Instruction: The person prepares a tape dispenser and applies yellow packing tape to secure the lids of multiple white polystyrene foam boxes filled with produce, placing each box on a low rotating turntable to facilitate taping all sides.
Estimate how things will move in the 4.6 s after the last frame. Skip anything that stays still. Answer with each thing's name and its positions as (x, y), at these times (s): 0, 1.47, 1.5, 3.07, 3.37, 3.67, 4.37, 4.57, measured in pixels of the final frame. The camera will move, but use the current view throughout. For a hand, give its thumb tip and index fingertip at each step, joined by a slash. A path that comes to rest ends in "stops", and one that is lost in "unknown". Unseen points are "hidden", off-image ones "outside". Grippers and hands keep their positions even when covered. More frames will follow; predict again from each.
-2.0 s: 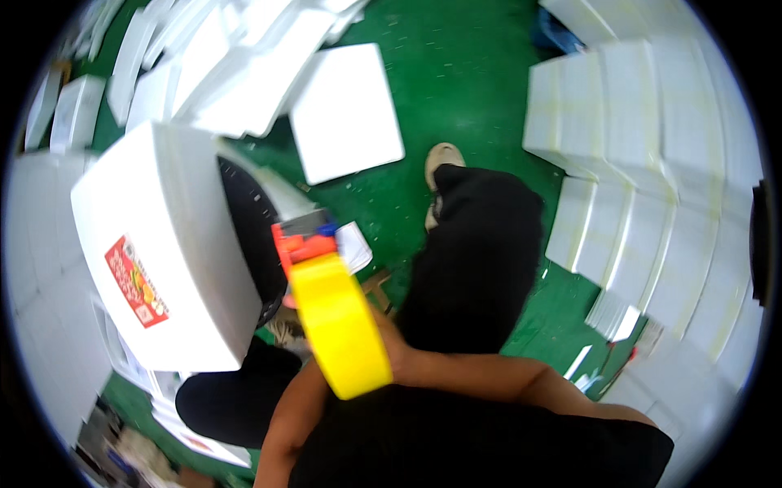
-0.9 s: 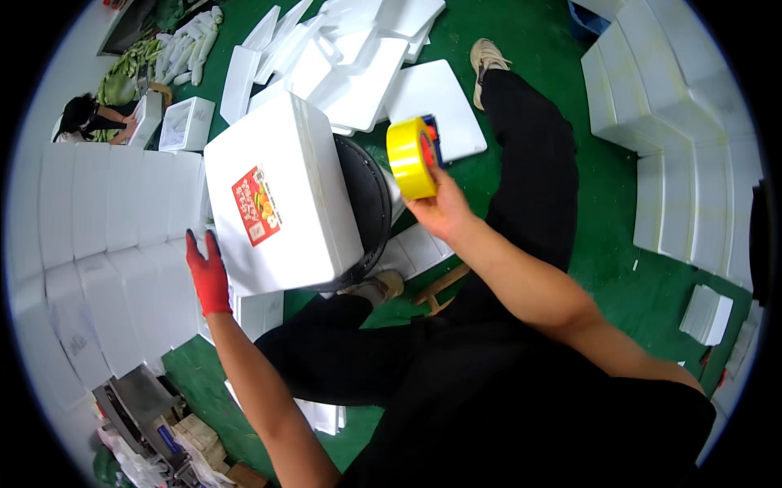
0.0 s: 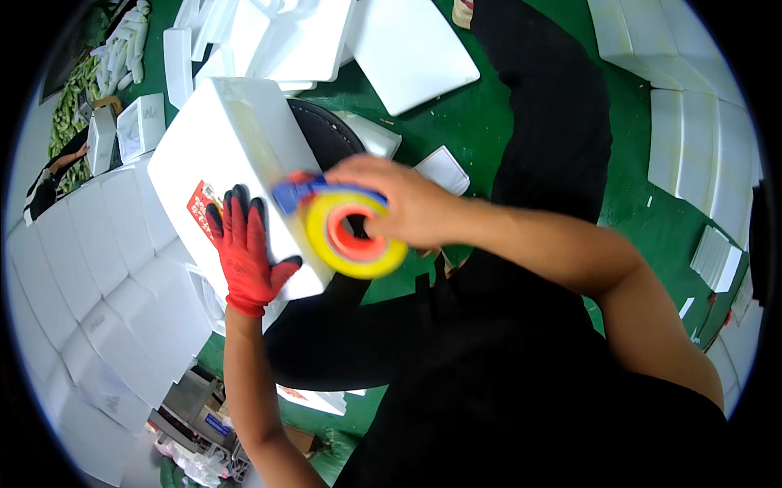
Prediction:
tape dispenser with yellow tape: (348, 226) (455, 290) (455, 291) (336, 116) (394, 139) (327, 177) (420, 306) (420, 312)
closed white foam box with red label: (238, 185) (279, 202) (278, 202) (213, 196) (214, 230) (211, 238) (239, 239) (240, 223)
round black turntable: (320, 140) (330, 131) (330, 133) (312, 212) (312, 212) (312, 212) (330, 181) (352, 214)
left hand: (301, 259)/(256, 201) (217, 127)/(186, 140) unknown
right hand: (372, 226)/(336, 179) (474, 295)/(453, 254) (473, 293)/(449, 254) (353, 124)/(339, 104) (408, 142)/(403, 95) (351, 172)/(311, 124) (443, 305)/(429, 257) (438, 319)/(419, 277)

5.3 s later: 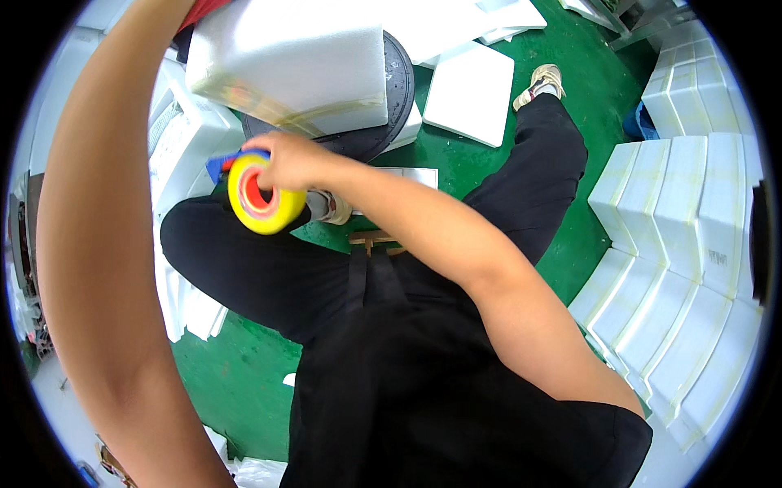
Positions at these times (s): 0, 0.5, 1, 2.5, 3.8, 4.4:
tape dispenser with yellow tape: (262, 189) (458, 4) outside (405, 233) (389, 131) (571, 370)
closed white foam box with red label: (291, 67) (347, 42) (301, 74) (314, 79) (284, 127) (597, 242)
round black turntable: (373, 116) (373, 116) hidden (368, 80) (327, 88) (327, 88)
left hand: outside (244, 104)/(262, 93) (209, 97)/(248, 74) (260, 46)/(249, 25) (127, 92)/(142, 81) (594, 176)/(630, 103)
right hand: (272, 188)/(253, 154) (442, 27)/(422, 20) outside (421, 252)/(435, 204) (395, 143)/(357, 144) (575, 314)/(580, 281)

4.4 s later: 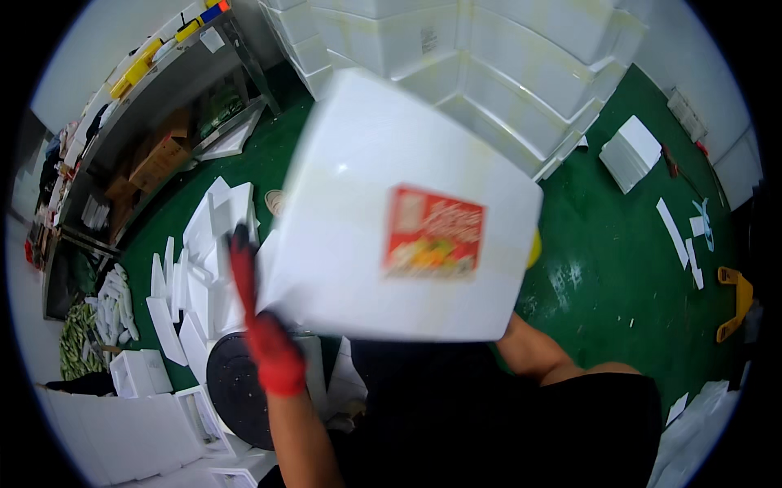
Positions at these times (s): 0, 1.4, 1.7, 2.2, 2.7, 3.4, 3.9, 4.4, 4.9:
tape dispenser with yellow tape: (534, 248) (432, 201) (431, 196) (319, 213) (296, 229) (313, 224) (319, 206) (333, 215) (278, 303)
closed white foam box with red label: (403, 220) (444, 188) stops
white foam produce box: (242, 477) (242, 477) (242, 477) (246, 476) (250, 476) (247, 384) (249, 376) (249, 376) (284, 345)
white foam lid with red label: outside outside outside outside outside outside outside outside (227, 386)
left hand: (257, 326)/(227, 279) (290, 415)/(289, 410) (257, 412)/(249, 406) (268, 481)/(254, 487) (278, 485)/outside (265, 427)/(264, 422) outside outside (302, 389)/(265, 374)
right hand: (471, 245)/(442, 237) (437, 202)/(455, 199) (430, 199)/(419, 199) (315, 219)/(295, 223) (294, 231)/(277, 235) (309, 229)/(285, 233) (312, 217)/(288, 219) (326, 223)/(304, 223) (281, 306)/(273, 313)

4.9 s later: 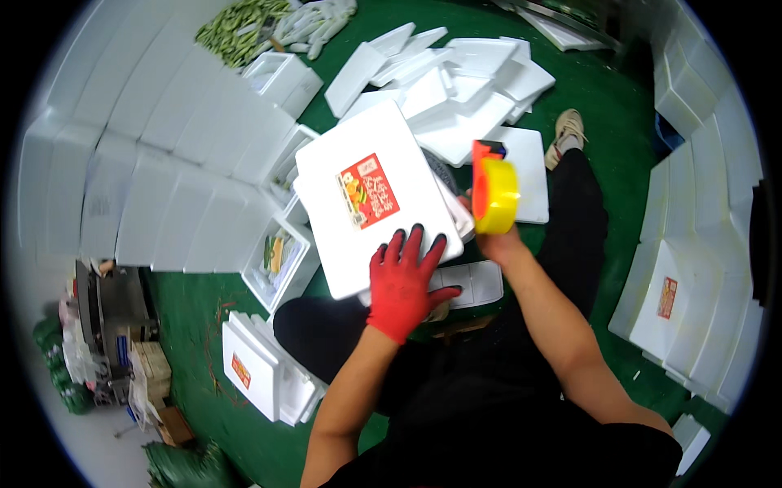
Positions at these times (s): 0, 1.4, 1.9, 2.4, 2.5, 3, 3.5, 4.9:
tape dispenser with yellow tape: (494, 189) (457, 153) (463, 257) (484, 322) (466, 322) (466, 322) (469, 324) (455, 138)
white foam produce box: (452, 217) (387, 222) (381, 213) (353, 212) (333, 230) (359, 216) (395, 216) (393, 218)
white foam lid with red label: (373, 195) (347, 197) (345, 201) (319, 195) (292, 215) (313, 201) (341, 200) (378, 206)
round black turntable: (391, 215) (391, 215) (391, 215) (411, 231) (393, 215) (412, 204) (432, 206) hidden
left hand: (440, 280)/(432, 236) (367, 282)/(370, 226) (378, 276)/(376, 216) (387, 80)/(380, 74) (333, 91)/(326, 92) (377, 285)/(366, 226) (432, 145)/(411, 123) (330, 220)/(323, 209)
right hand: (494, 194)/(479, 188) (467, 160)/(467, 130) (477, 261)/(464, 218) (499, 339)/(494, 297) (481, 339)/(475, 299) (483, 336)/(480, 296) (483, 339)/(480, 297) (453, 149)/(436, 146)

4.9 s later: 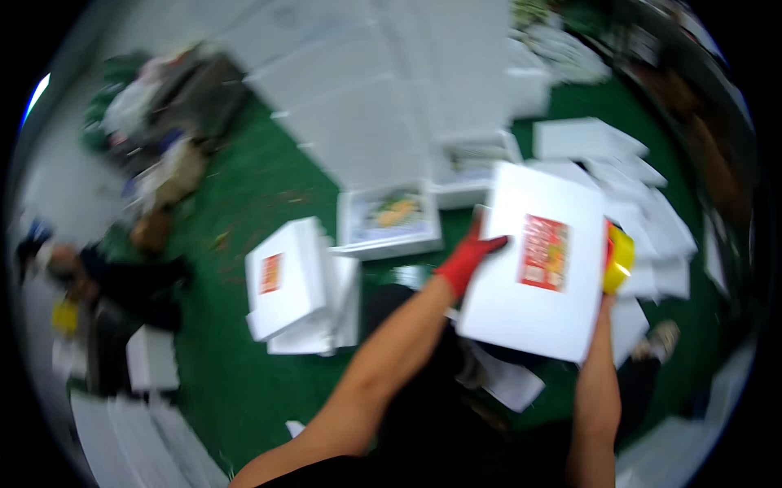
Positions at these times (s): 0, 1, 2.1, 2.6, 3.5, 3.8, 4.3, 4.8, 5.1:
tape dispenser with yellow tape: (616, 257) (596, 337) (463, 348) (505, 336) (572, 311) (514, 413) (492, 433) (490, 400) (489, 429)
white foam produce box: (532, 274) (560, 276) (525, 250) (548, 258) (544, 285) (535, 282) (538, 282) (542, 277) (534, 254)
white foam lid with red label: (538, 259) hidden hidden hidden (573, 320) (572, 313) (567, 340) (517, 325) (498, 305)
round black turntable: hidden (559, 319) (559, 319) hidden hidden (551, 303) (486, 334) (484, 320) (484, 320)
left hand: (503, 239)/(489, 215) (543, 360)/(595, 322) (576, 224)/(553, 160) (481, 215)/(507, 219) (500, 328)/(561, 299) (541, 312)/(587, 260) (544, 326)/(578, 299) (566, 258)/(580, 240) (538, 174)/(525, 153)
right hand: (609, 264)/(598, 248) (598, 352)/(616, 333) (472, 368)/(486, 331) (611, 268)/(609, 251) (576, 327)/(591, 295) (517, 423)/(535, 391) (490, 449)/(517, 424) (500, 400)/(507, 369) (499, 428)/(509, 394)

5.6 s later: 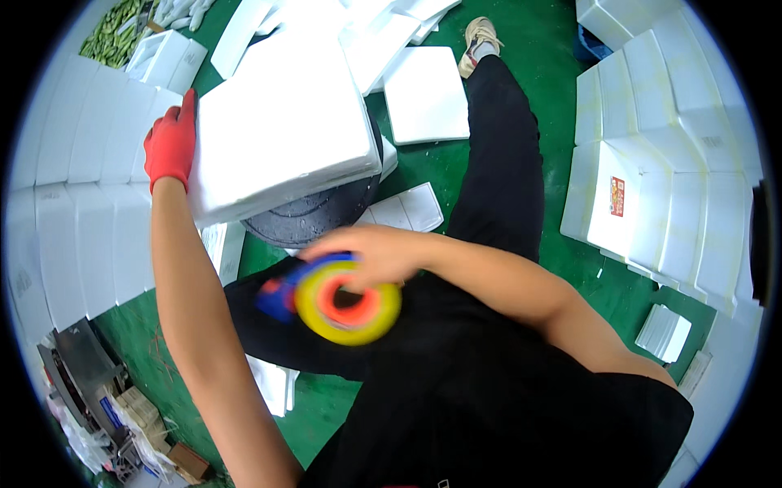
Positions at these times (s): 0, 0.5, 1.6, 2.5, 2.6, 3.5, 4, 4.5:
tape dispenser with yellow tape: (341, 298) (382, 167) (616, 268) (589, 160) (586, 162) (583, 180) (591, 165) (587, 165)
white foam produce box: (283, 132) (319, 231) (643, 198) stops
white foam lid with red label: (297, 195) (258, 187) (653, 199) stops
white foam produce box: (224, 248) (224, 248) (224, 248) (207, 246) (206, 246) (296, 152) (301, 142) (301, 142)
white foam lid with red label: (215, 381) (215, 381) (215, 381) (215, 381) (215, 381) (215, 381) (219, 397) (232, 402)
left hand: (191, 94)/(179, 106) (170, 261)/(161, 235) (262, 201)/(252, 175) (236, 263)/(222, 255) (232, 267)/(216, 259) (266, 228)/(271, 210) (265, 398)/(240, 415) (283, 394)/(256, 399)
right hand: (352, 285)/(313, 248) (409, 166)/(373, 168) (613, 267)/(608, 248) (581, 161)/(556, 138) (578, 163)/(554, 138) (578, 184)/(557, 155) (584, 162)/(556, 139) (583, 169)/(552, 140)

